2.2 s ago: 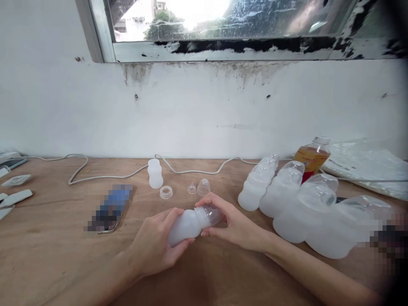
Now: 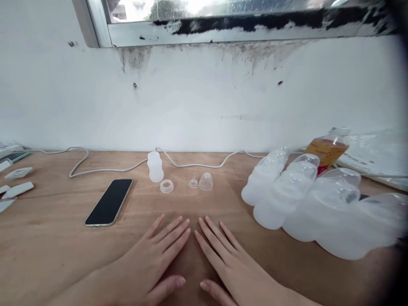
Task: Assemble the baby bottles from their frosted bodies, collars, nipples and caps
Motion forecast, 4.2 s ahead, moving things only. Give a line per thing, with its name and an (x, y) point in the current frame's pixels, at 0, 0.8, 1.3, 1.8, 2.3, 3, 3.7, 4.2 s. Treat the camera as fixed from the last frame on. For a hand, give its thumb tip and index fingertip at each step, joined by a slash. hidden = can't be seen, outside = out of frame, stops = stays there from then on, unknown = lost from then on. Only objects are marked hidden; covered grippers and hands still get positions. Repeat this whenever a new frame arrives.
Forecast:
translucent screw collar: (166, 186) (166, 186) (171, 189) (176, 193) (183, 197) (192, 208) (199, 214) (196, 221)
clear silicone nipple: (194, 182) (194, 182) (194, 200) (194, 222) (207, 193) (194, 209) (198, 215) hidden
left hand: (185, 280)/(198, 231) (182, 286)/(194, 237) (176, 201)/(178, 196) (179, 198)/(174, 181) (186, 205)/(178, 188) (196, 220)/(193, 202) (196, 217)/(195, 200) (189, 218)/(192, 219)
right hand: (202, 285)/(192, 233) (203, 278)/(193, 236) (193, 183)/(190, 182) (197, 226)/(190, 218) (207, 197)/(204, 185) (205, 217)/(190, 208) (203, 209)/(202, 212) (199, 218)/(195, 214)

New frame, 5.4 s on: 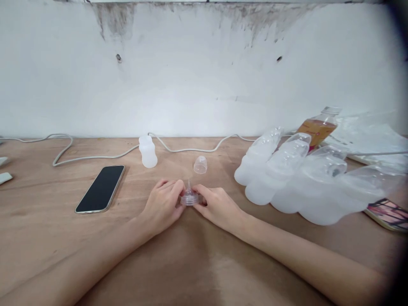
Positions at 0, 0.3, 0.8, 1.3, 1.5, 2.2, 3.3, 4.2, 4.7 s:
frosted bottle body: (148, 152) (148, 152) (148, 152) (148, 152) (148, 152) (148, 152) (168, 176) (173, 208) (170, 207)
translucent screw collar: (189, 200) (188, 200) (189, 189) (191, 189) (191, 190) (191, 192) (195, 179) (196, 205) (194, 206)
clear silicone nipple: (189, 192) (188, 193) (190, 192) (191, 194) (192, 196) (191, 200) (204, 181) (205, 206) (202, 206)
left hand: (181, 198)/(182, 198) (178, 200)/(183, 199) (189, 187)/(187, 187) (189, 189)/(187, 190) (189, 192)/(188, 191) (188, 196)/(187, 192) (169, 186)/(169, 164) (175, 223)/(178, 203) (173, 223)/(178, 204)
right hand: (196, 202)/(191, 195) (198, 203)/(195, 201) (194, 186)/(189, 184) (193, 189)/(190, 189) (195, 191)/(191, 191) (194, 198)/(187, 188) (196, 187)/(196, 171) (195, 219)/(190, 196) (198, 215)/(189, 202)

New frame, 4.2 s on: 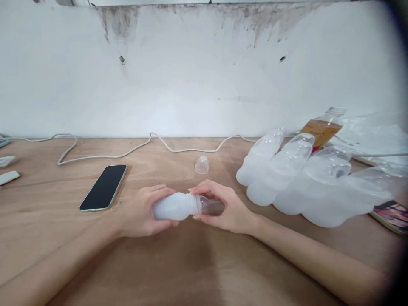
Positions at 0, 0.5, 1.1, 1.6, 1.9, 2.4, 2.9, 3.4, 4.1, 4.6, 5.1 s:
frosted bottle body: (175, 207) (171, 206) (171, 202) (171, 202) (176, 208) (176, 202) (171, 197) (182, 200) (180, 192) (163, 181) (167, 188)
translucent screw collar: (198, 205) (196, 205) (195, 202) (196, 201) (201, 208) (199, 203) (191, 196) (206, 205) (196, 194) (177, 172) (184, 179)
clear silicone nipple: (207, 206) (204, 205) (204, 202) (205, 202) (210, 209) (208, 204) (200, 195) (216, 207) (206, 195) (184, 167) (193, 176)
clear dome cap: (202, 165) (202, 165) (202, 165) (202, 165) (202, 165) (202, 165) (202, 165) (202, 165) (202, 165) (203, 170) (198, 176)
left hand: (176, 222)/(180, 202) (175, 222)/(179, 204) (175, 217)/(178, 205) (175, 218)/(179, 203) (173, 216)/(181, 191) (174, 211)/(181, 188) (171, 206)/(176, 185) (175, 205)/(187, 185) (173, 197)/(180, 179) (170, 189)/(164, 171) (173, 199)/(170, 178)
right hand: (196, 219)/(191, 195) (199, 214)/(190, 201) (199, 210)/(192, 197) (197, 213)/(192, 195) (200, 188)/(199, 217) (196, 190)/(195, 208) (195, 202)/(189, 192) (195, 187)/(196, 219) (198, 173)/(191, 190) (199, 172)/(203, 158) (194, 186)/(190, 168)

